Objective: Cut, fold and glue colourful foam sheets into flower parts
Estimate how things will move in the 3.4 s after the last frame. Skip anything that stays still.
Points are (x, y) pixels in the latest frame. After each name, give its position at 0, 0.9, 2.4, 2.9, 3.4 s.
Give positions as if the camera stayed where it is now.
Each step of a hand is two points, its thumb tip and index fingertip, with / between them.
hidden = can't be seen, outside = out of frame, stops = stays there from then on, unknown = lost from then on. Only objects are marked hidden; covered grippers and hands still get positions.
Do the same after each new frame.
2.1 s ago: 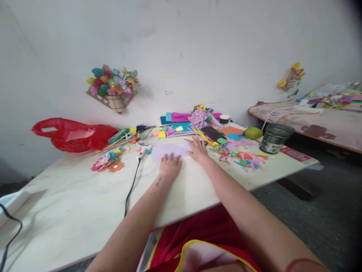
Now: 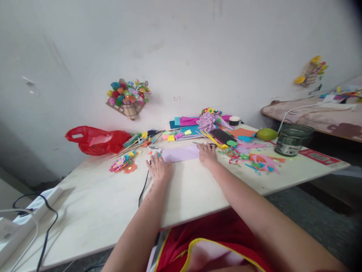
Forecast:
white hot glue gun: (156, 153) (151, 154) (178, 142) (194, 140) (200, 136)
left hand: (170, 161)/(161, 157) (150, 160)/(148, 160) (175, 151)/(174, 148) (176, 153)/(177, 153) (183, 162)/(184, 157)
right hand: (201, 152)/(198, 144) (192, 155)/(190, 147) (178, 150)/(174, 149) (188, 144)/(187, 147) (197, 144)/(198, 144)

